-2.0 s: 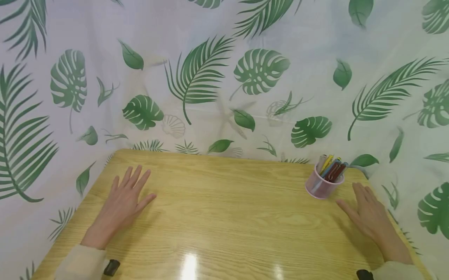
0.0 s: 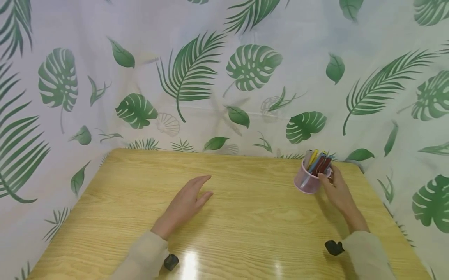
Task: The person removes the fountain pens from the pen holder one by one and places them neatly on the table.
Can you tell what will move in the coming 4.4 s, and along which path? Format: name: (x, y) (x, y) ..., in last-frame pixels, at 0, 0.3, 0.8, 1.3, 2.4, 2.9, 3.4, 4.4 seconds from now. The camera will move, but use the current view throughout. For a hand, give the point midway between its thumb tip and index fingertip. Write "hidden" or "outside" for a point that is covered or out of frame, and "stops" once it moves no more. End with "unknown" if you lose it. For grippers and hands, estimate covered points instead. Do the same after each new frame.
pink mesh pen holder: (310, 179) (307, 180) (299, 182) (291, 186) (276, 193) (269, 195) (258, 195) (234, 194)
left hand: (220, 181) (231, 182) (249, 182) (260, 179) (271, 174) (268, 174) (258, 173) (234, 173)
right hand: (324, 165) (321, 165) (314, 167) (306, 170) (290, 176) (282, 179) (271, 180) (247, 181)

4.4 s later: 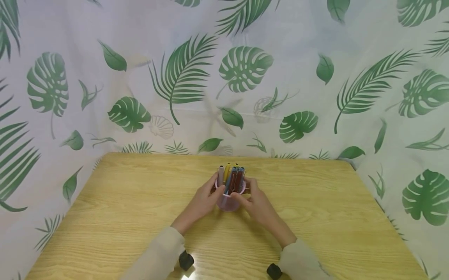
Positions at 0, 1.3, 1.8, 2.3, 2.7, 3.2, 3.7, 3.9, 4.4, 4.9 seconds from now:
pink mesh pen holder: (229, 195) (201, 197) (197, 197) stops
light blue fountain pen: hidden hidden hidden hidden (210, 176) (208, 177) (223, 166) (231, 164) (257, 164) (274, 167)
left hand: (229, 174) (202, 175) (199, 176) stops
right hand: (242, 181) (215, 181) (211, 182) (213, 177) (216, 171) (216, 171) (234, 156) (245, 152) (270, 150) (285, 151)

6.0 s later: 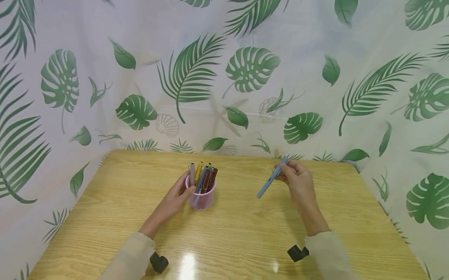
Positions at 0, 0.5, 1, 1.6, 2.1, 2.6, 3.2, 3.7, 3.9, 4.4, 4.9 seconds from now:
light blue fountain pen: (272, 178) (263, 184) (256, 189) (247, 194) (241, 200) (239, 203) (239, 211) (234, 220) stops
right hand: (282, 161) (273, 166) (264, 170) (255, 175) (250, 178) (245, 181) (243, 186) (242, 187) (242, 186) (235, 179) (227, 174)

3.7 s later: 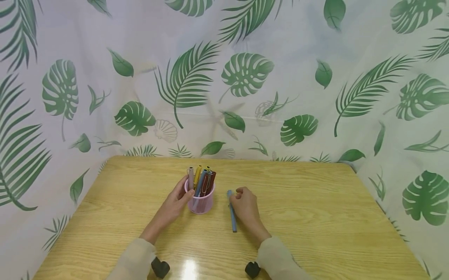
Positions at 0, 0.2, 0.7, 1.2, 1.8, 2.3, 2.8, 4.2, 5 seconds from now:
dark red fountain pen: (211, 182) (211, 182) (211, 182) (211, 182) (212, 178) (212, 178) (215, 176) (281, 168) (288, 177)
right hand: (241, 190) (240, 189) (233, 181) (226, 176) (219, 176) (218, 175) (225, 167) (291, 152) (295, 160)

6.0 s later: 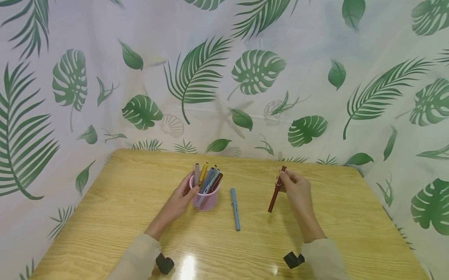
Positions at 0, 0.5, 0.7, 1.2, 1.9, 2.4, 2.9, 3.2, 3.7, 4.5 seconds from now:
dark red fountain pen: (277, 189) (268, 196) (264, 199) (258, 203) (248, 207) (247, 209) (242, 209) stops
right hand: (282, 169) (273, 175) (270, 176) (262, 181) (254, 185) (252, 187) (251, 186) (246, 182) (236, 178) (224, 175)

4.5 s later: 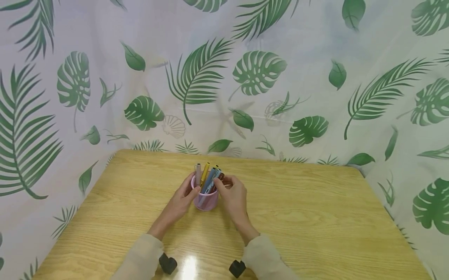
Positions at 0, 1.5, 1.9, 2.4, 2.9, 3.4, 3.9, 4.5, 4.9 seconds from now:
dark red fountain pen: (220, 180) (251, 168) (278, 170) (293, 181) (294, 185) (294, 190) (289, 196) (281, 204) (275, 207)
right hand: (225, 175) (266, 156) (291, 155) (302, 162) (302, 167) (300, 171) (293, 175) (285, 182) (279, 184)

